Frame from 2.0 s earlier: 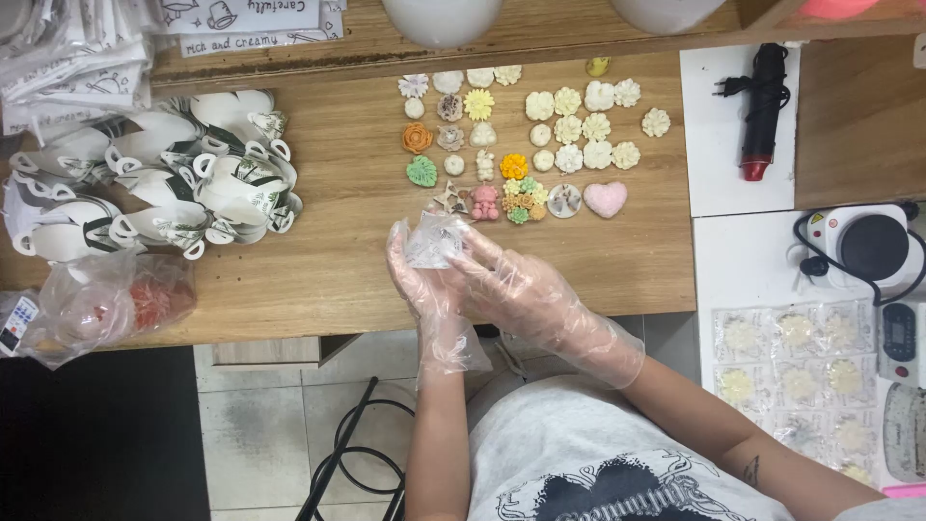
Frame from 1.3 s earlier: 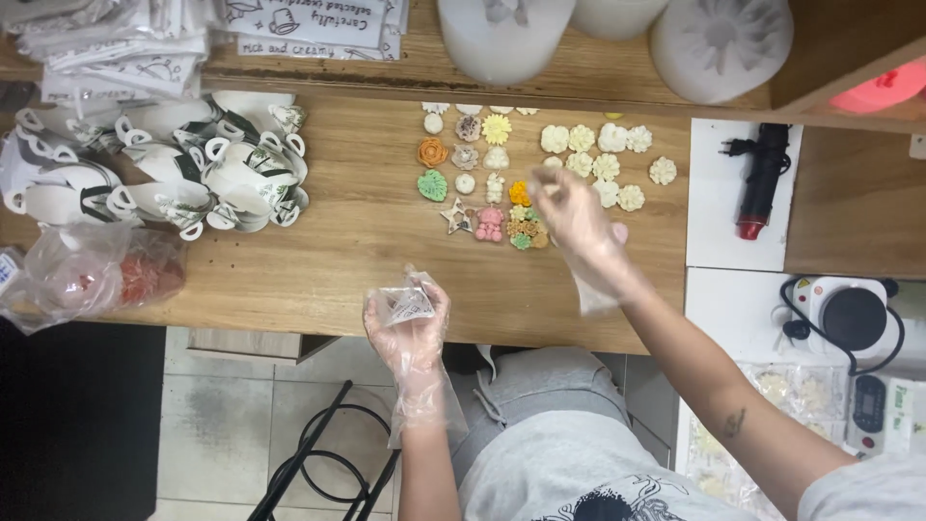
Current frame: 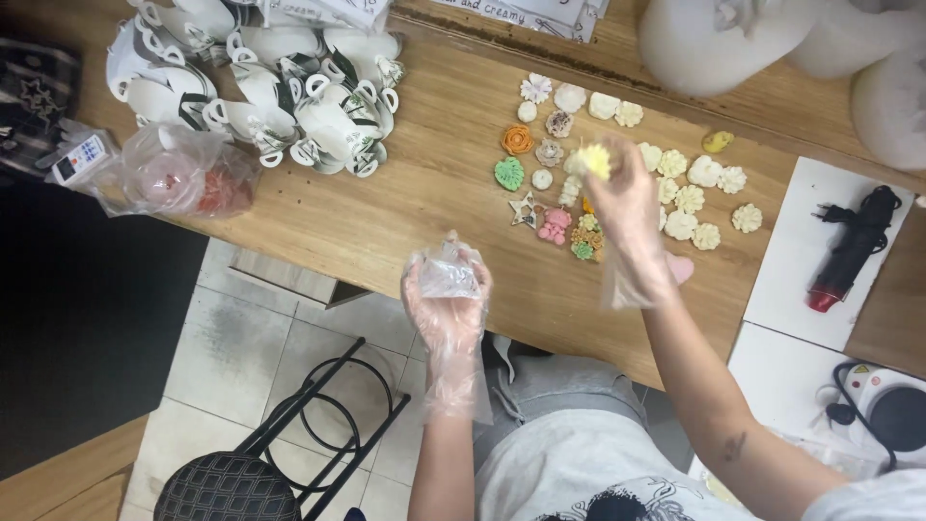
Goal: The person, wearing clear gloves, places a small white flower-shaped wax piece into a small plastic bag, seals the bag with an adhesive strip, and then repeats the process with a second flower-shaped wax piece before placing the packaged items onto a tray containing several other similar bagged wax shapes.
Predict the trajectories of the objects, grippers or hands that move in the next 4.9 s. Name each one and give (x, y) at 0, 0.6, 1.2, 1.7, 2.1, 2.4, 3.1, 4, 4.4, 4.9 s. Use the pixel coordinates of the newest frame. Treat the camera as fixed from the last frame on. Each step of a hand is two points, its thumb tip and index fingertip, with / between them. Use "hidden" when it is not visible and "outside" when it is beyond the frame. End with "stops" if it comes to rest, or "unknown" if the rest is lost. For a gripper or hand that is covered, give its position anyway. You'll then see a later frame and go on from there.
yellow wax flower: (592, 161) (532, 309) (541, 270) (540, 272) (544, 268) (556, 267) (566, 273) (532, 253) (527, 241) (533, 264)
small printed plastic bag: (449, 275) (488, 239) (509, 232) (514, 232) (518, 233) (522, 234) (526, 248) (512, 230) (515, 227) (521, 262)
left hand: (413, 256)/(446, 236) (462, 233)/(464, 198) (489, 222)/(494, 180) (488, 222)/(491, 182) (481, 223)/(486, 180) (489, 231)/(490, 182) (488, 245)/(490, 192) (494, 236)/(528, 187) (487, 257)/(560, 204) (457, 243)/(503, 226)
right hand: (574, 165)/(588, 146) (544, 312)/(524, 275) (560, 290)/(552, 247) (566, 293)/(549, 247) (562, 292)/(555, 244) (577, 290)/(572, 241) (582, 291)/(576, 242) (560, 272)/(554, 251) (554, 267)/(548, 247) (568, 268)/(575, 253)

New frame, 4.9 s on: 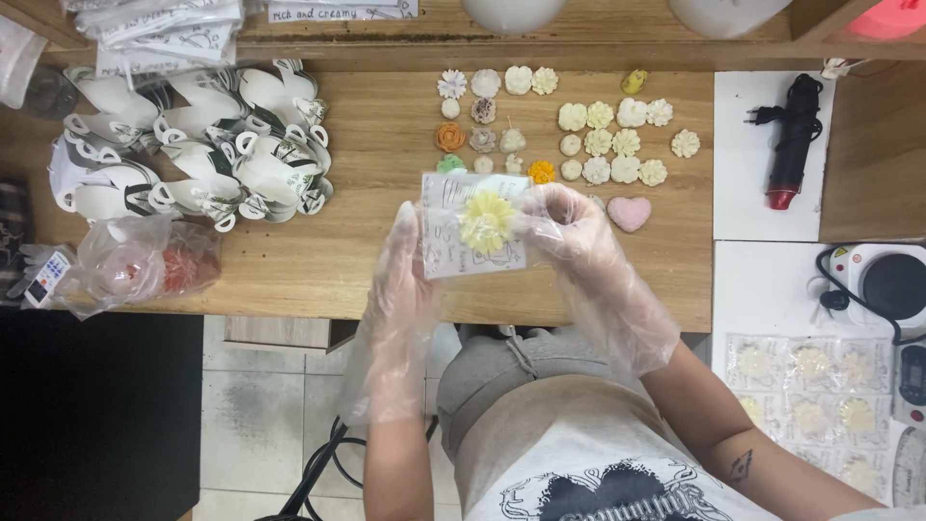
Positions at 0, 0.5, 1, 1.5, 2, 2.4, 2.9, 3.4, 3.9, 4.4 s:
yellow wax flower: (486, 223) (507, 278) (511, 275) (524, 276) (536, 274) (537, 277) (525, 268) (551, 230) (569, 247) (702, 338)
small printed plastic bag: (475, 224) (504, 271) (507, 267) (525, 268) (535, 263) (538, 268) (524, 256) (552, 219) (569, 235) (702, 336)
left hand: (402, 215)/(447, 194) (500, 253)/(504, 226) (489, 266)/(481, 254) (509, 252)/(491, 198) (521, 260)/(515, 224) (523, 264)/(523, 251) (507, 232)/(496, 192) (537, 241)/(533, 229) (563, 275)/(565, 258) (703, 369)/(700, 372)
right hand: (523, 220)/(527, 206) (524, 244)/(524, 230) (543, 240)/(535, 209) (555, 239)/(546, 192) (580, 240)/(564, 216) (579, 254)/(560, 239) (547, 228)/(538, 228) (573, 187)/(576, 209) (603, 269)/(590, 251) (716, 377)/(705, 376)

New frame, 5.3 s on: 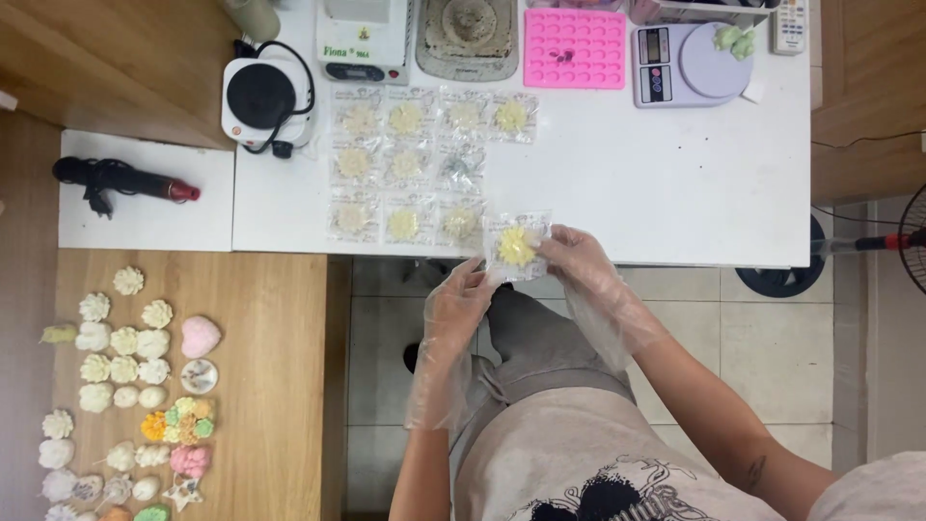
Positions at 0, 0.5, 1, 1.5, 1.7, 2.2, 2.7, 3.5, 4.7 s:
yellow wax flower: (517, 245) (515, 159) (492, 157) (492, 157) (492, 157) hidden hidden hidden hidden
small printed plastic bag: (517, 246) (516, 160) (493, 159) (493, 159) (493, 159) hidden hidden hidden hidden
left hand: (492, 279)/(476, 259) (489, 259)/(482, 251) (471, 267)/(469, 261) (384, 345)/(385, 331) (320, 441)/(320, 422) outside outside outside outside
right hand: (532, 243)/(526, 240) (528, 156)/(535, 167) (524, 152)/(549, 141) (452, 166)/(456, 151) (295, 288)/(292, 269) outside unknown

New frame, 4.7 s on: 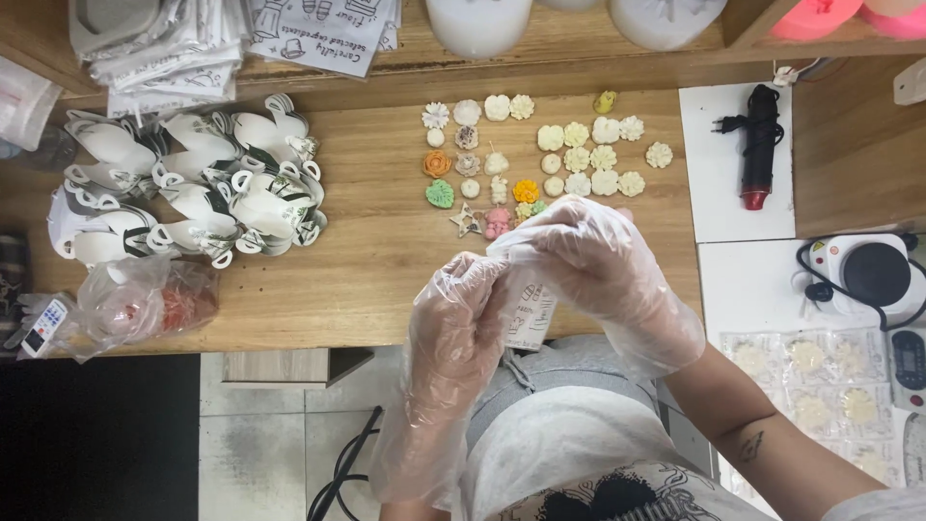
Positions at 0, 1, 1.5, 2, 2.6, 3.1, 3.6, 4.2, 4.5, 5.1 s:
small printed plastic bag: (530, 307) (526, 301) (533, 304) (518, 279) (511, 319) (503, 316) (488, 258) (477, 235) (468, 217) (486, 225)
left hand: (506, 283)/(510, 263) (507, 278)/(497, 268) (524, 269)/(521, 258) (497, 254)/(493, 243) (501, 275)/(508, 274) (494, 270)/(505, 270) (481, 249)/(470, 203) (459, 230)/(464, 221) (458, 217)/(449, 204) (465, 231)/(453, 212)
right hand: (522, 255)/(504, 240) (531, 260)/(518, 238) (526, 255)/(511, 232) (527, 264)/(536, 194) (571, 264)/(554, 248) (566, 274)/(538, 253) (557, 246)/(545, 234) (531, 241)/(529, 220) (521, 238)/(521, 211) (523, 237)/(517, 199)

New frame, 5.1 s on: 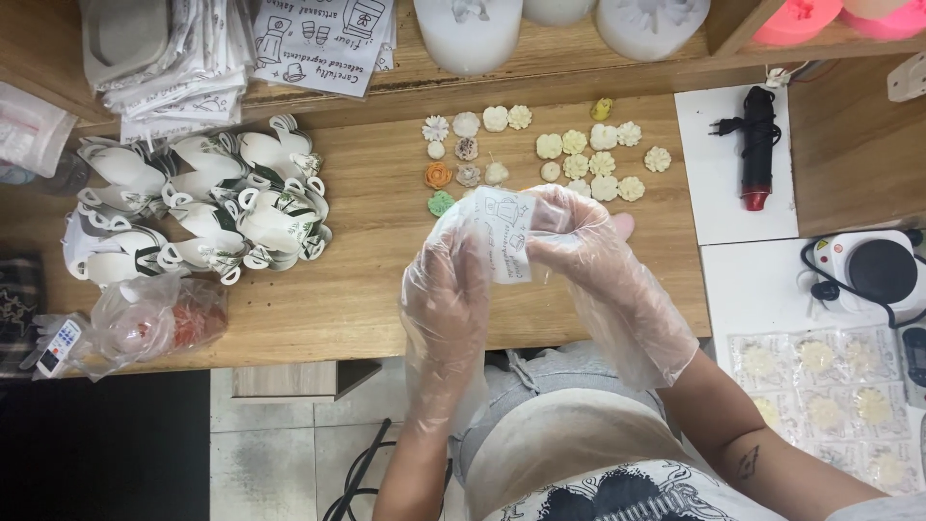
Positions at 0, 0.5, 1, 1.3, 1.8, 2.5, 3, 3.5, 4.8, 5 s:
small printed plastic bag: (489, 234) (475, 231) (482, 236) (471, 238) (480, 256) (463, 306) (428, 318) (363, 363) (395, 286) (418, 268)
white wax flower: (435, 129) (435, 129) (435, 129) (435, 129) (435, 129) (435, 129) (435, 129) (405, 139) (485, 312) (496, 295)
left hand: (468, 239)/(456, 221) (481, 240)/(429, 205) (514, 232)/(451, 218) (488, 232)/(420, 204) (497, 277)/(433, 228) (426, 292)/(448, 267) (389, 317)/(409, 296) (326, 374)/(343, 334) (345, 295)/(342, 230) (389, 283)/(370, 203)
right hand: (525, 245)/(518, 208) (508, 242)/(518, 228) (516, 248)/(508, 233) (508, 260)/(499, 251) (501, 248)/(507, 238) (483, 296)/(481, 282) (439, 315)/(423, 285) (412, 139)/(382, 140) (502, 306)/(488, 289) (530, 296)/(502, 280)

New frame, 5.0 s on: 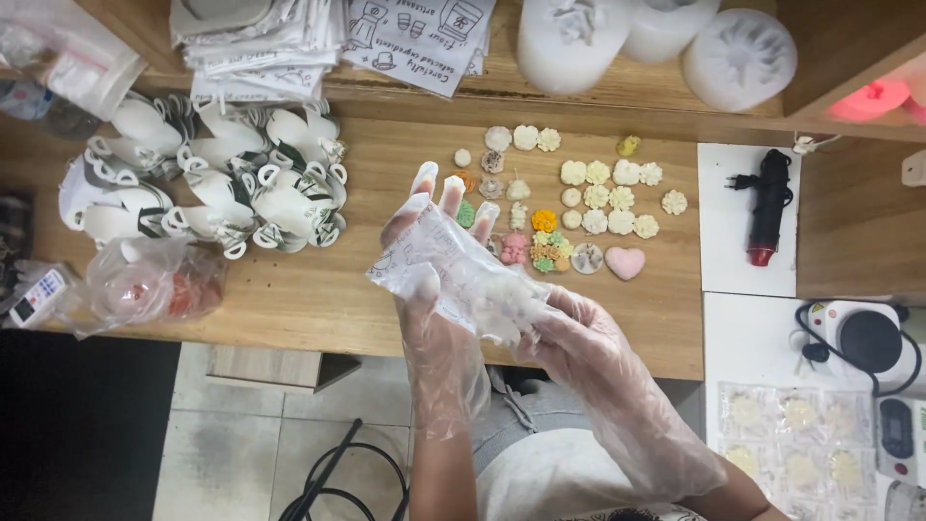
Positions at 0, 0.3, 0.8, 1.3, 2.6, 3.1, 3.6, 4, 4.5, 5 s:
small printed plastic bag: (446, 272) (446, 269) (461, 271) (490, 289) (526, 302) (565, 350) (549, 341) (554, 360) (559, 359) (561, 364)
white wax flower: (508, 308) (506, 306) (484, 297) (486, 287) (517, 312) (556, 361) (545, 356) (550, 372) (553, 373) (555, 377)
left hand: (430, 282)/(412, 203) (447, 276)/(420, 190) (400, 259)/(432, 213) (431, 267)/(457, 237) (528, 328)/(512, 312) (521, 333)/(515, 323) (527, 338)/(517, 317) (528, 348)/(530, 331) (533, 351)/(505, 308) (529, 355)/(533, 339)
right hand: (547, 313)/(519, 294) (549, 296)/(516, 282) (516, 306)/(494, 285) (509, 313)/(524, 279) (569, 287)/(559, 264) (573, 313)/(558, 302) (577, 310)/(564, 292) (571, 331)/(559, 306) (576, 330)/(558, 300) (586, 338)/(566, 322)

